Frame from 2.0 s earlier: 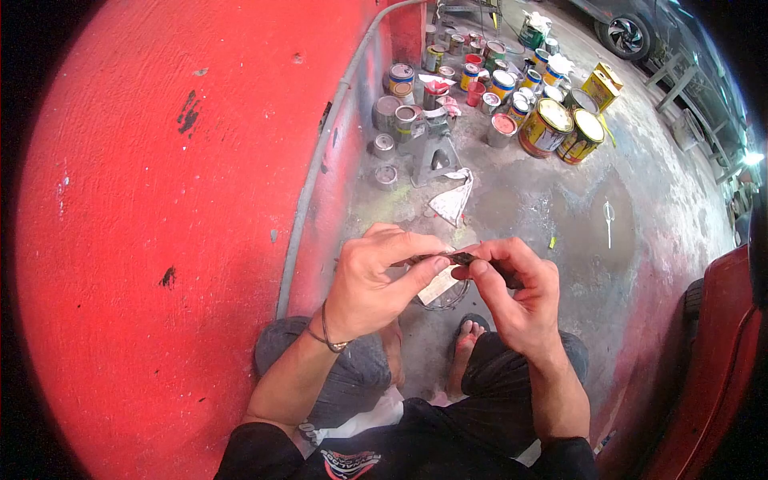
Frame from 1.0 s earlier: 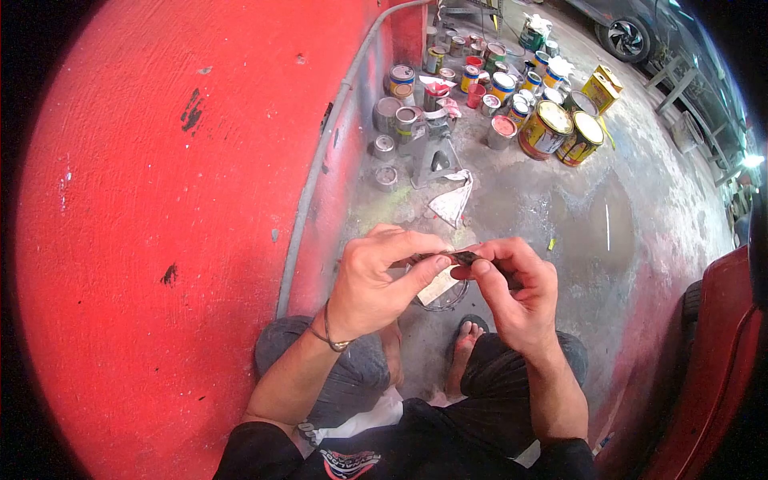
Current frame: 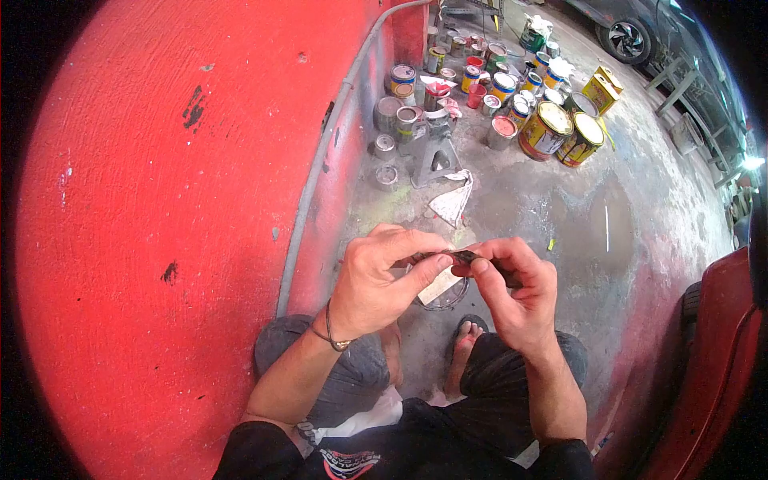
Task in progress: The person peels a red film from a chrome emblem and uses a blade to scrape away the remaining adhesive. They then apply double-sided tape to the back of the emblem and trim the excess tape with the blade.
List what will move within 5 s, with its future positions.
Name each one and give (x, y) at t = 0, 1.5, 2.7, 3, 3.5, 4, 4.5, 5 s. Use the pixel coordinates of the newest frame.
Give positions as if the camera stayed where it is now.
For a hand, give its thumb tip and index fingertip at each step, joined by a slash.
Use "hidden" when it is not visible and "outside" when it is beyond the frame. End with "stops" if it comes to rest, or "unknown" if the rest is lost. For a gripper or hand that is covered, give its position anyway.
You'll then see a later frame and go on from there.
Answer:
red-backed INNOVA emblem: (424, 257) (425, 257) (416, 284) (435, 246) (439, 245) (444, 246) stops
steel cutter blade: (493, 268) (494, 267) (463, 260) (461, 264) (462, 263) (466, 264) (470, 261) (462, 253)
left hand: (438, 263)/(443, 249) (440, 263)/(445, 250) (434, 242)/(439, 235) (439, 247)/(441, 241) (442, 247)/(444, 246) (449, 251)/(451, 248) stops
right hand: (477, 264)/(474, 255) (477, 262)/(474, 258) (469, 260)/(462, 259) (466, 259)/(459, 262) (466, 264)/(460, 265) (471, 266)/(466, 265) (468, 267)/(466, 254) (469, 271)/(467, 253)

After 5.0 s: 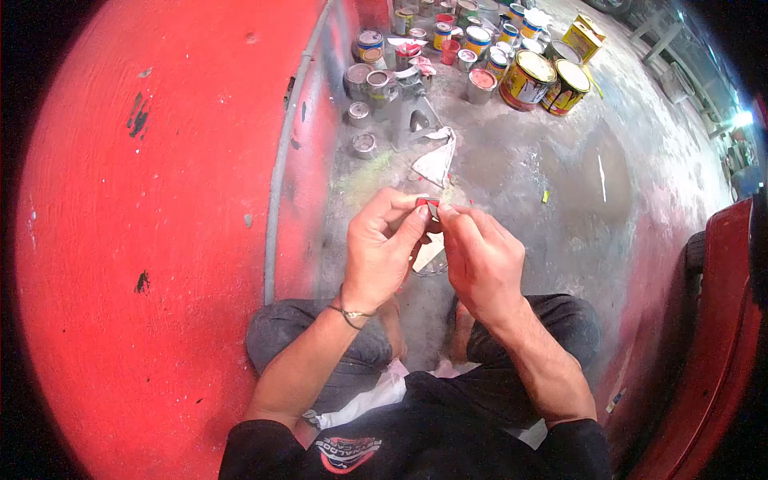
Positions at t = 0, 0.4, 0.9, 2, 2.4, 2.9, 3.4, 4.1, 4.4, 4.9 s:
red-backed INNOVA emblem: (421, 209) (428, 214) (431, 226) (433, 211) (434, 211) (433, 210) (437, 214) (427, 214) (414, 262) (424, 301)
steel cutter blade: (439, 212) (448, 213) hidden (456, 209) (456, 209) (457, 208) (470, 216) (447, 245) (513, 211) (510, 245)
left hand: (425, 212)/(429, 208) (430, 224)/(437, 196) (431, 229)/(438, 204) (441, 219)/(448, 196) (441, 220)/(448, 197) (441, 220)/(451, 199) (440, 225)/(451, 203) (434, 221)/(439, 197) (430, 211)/(444, 204) (466, 263)/(478, 228)
right hand: (450, 232)/(445, 212) (446, 223)/(448, 212) (439, 223)/(452, 226) (456, 214)/(460, 216) (456, 212)/(458, 215) (456, 213)/(458, 216) (453, 213)/(454, 217) (421, 244)/(433, 242) (487, 199)/(496, 194) (486, 250)/(481, 234)

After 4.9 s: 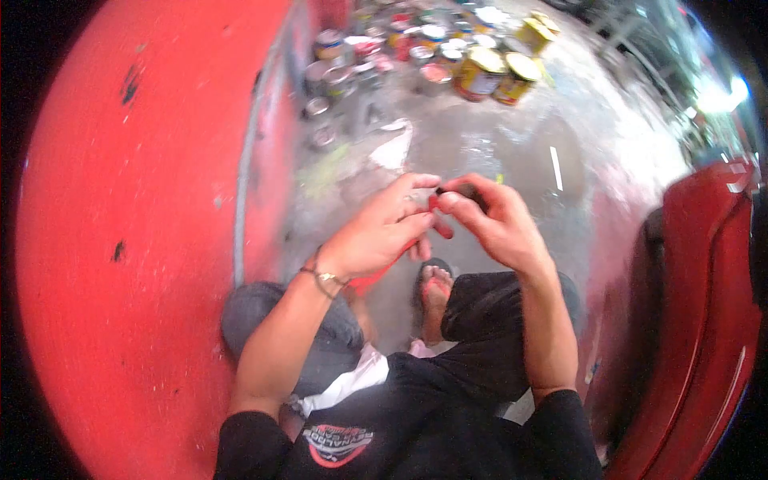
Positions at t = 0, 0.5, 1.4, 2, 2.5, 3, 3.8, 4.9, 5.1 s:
red-backed INNOVA emblem: (394, 256) (613, 340) (632, 334) (577, 325) (548, 320) (555, 318) (548, 336) stops
steel cutter blade: (468, 196) hidden hidden hidden (569, 374) (568, 364) (550, 387) stops
left hand: (430, 214)/(438, 185) (610, 316)/(639, 284) (637, 350)/(632, 347) (589, 340)/(583, 339) (563, 336)/(554, 337) (568, 335)/(560, 337) (562, 346)/(555, 346) stops
right hand: (446, 200)/(441, 191) (617, 309)/(605, 306) (631, 344)/(625, 339) (621, 362)/(615, 347) (570, 377)/(565, 372) (571, 367)/(570, 364) (557, 380)/(551, 376) stops

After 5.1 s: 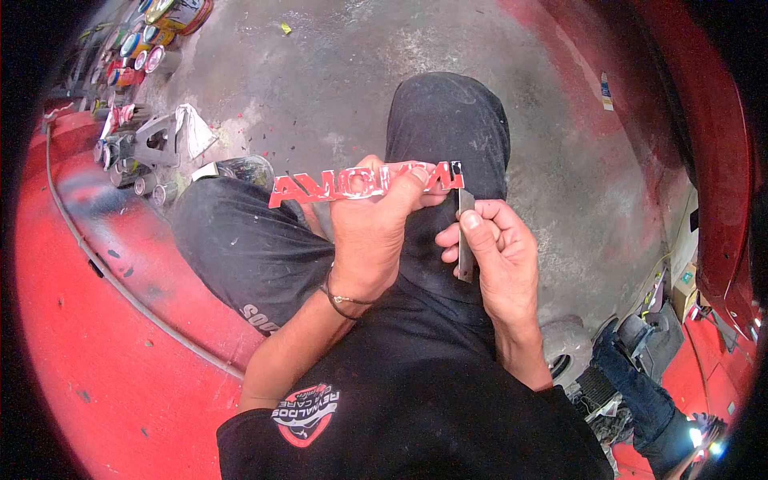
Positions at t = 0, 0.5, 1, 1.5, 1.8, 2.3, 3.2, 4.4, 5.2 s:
red-backed INNOVA emblem: (365, 182) (366, 184) (370, 197) (373, 199) (374, 203) (374, 208) (180, 355) (187, 273) (227, 220)
steel cutter blade: (466, 235) (466, 236) (467, 242) (464, 244) (465, 242) (466, 239) (230, 302) hidden (316, 229)
left hand: (418, 169)/(407, 179) (420, 171)/(407, 183) (419, 178)/(403, 193) (420, 182)/(409, 192) (421, 183)/(419, 184) (419, 191)/(403, 202) (183, 329)/(174, 302) (195, 233)/(187, 227) (245, 184)/(256, 188)
right hand: (467, 214)/(457, 215) (469, 214)/(458, 215) (475, 216)/(465, 218) (470, 219)/(461, 223) (472, 219)/(463, 222) (469, 218)/(464, 217) (242, 329)/(249, 297) (237, 207)/(249, 216) (308, 202)/(313, 195)

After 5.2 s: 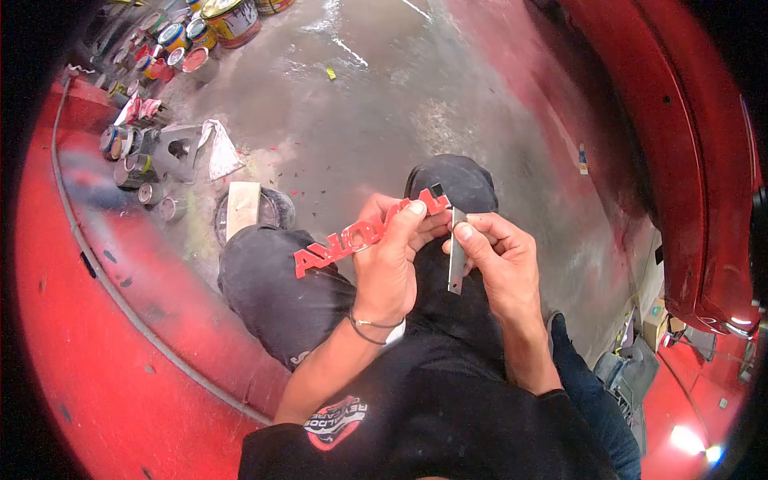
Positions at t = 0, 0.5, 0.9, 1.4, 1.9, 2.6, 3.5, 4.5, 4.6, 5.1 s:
red-backed INNOVA emblem: (371, 233) (388, 224) (388, 227) (390, 231) (392, 228) (389, 232) (384, 303) (406, 222) (412, 220) (429, 210)
steel cutter blade: (457, 250) (464, 246) (465, 250) (468, 251) (468, 251) (466, 254) hidden (513, 236) (513, 249) (512, 266)
left hand: (411, 203)/(412, 210) (431, 202)/(424, 204) (429, 202)/(427, 207) (435, 207)/(429, 210) (436, 205)/(429, 208) (431, 208)/(426, 210) (436, 263)/(426, 257) (461, 224)/(452, 215) (468, 227)/(458, 216) (481, 228)/(470, 220)
right hand: (460, 228)/(451, 224) (469, 224)/(458, 222) (468, 231)/(460, 227) (472, 228)/(462, 227) (473, 228)/(462, 227) (469, 233)/(460, 230) (463, 239)/(456, 265) (516, 230)/(505, 235) (515, 234)/(503, 236) (504, 248)/(499, 248)

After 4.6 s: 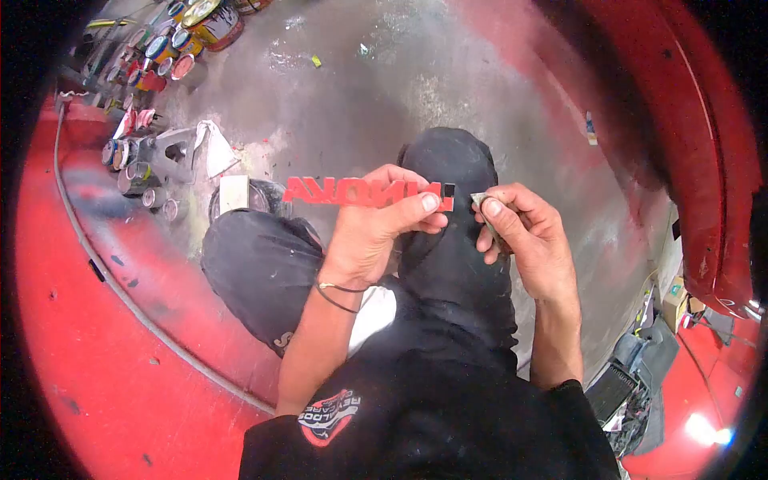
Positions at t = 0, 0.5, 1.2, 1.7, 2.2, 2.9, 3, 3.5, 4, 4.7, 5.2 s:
red-backed INNOVA emblem: (368, 193) (386, 182) (389, 181) (388, 181) (386, 185) (386, 196) (384, 196) (390, 193) stops
steel cutter blade: (488, 218) (492, 239) (493, 237) (491, 238) (492, 237) (496, 213) (492, 216) (486, 215) stops
left hand: (430, 195)/(422, 185) (448, 196)/(438, 189) (449, 195)/(442, 187) (450, 195)/(443, 186) (454, 200)/(446, 192) stops
right hand: (489, 201)/(477, 204) (481, 218)/(477, 218) (480, 217)/(476, 217) (480, 219)/(476, 217) (483, 219)/(480, 220) (501, 216)/(497, 216) (498, 219)/(492, 219) (491, 218)/(487, 221) stops

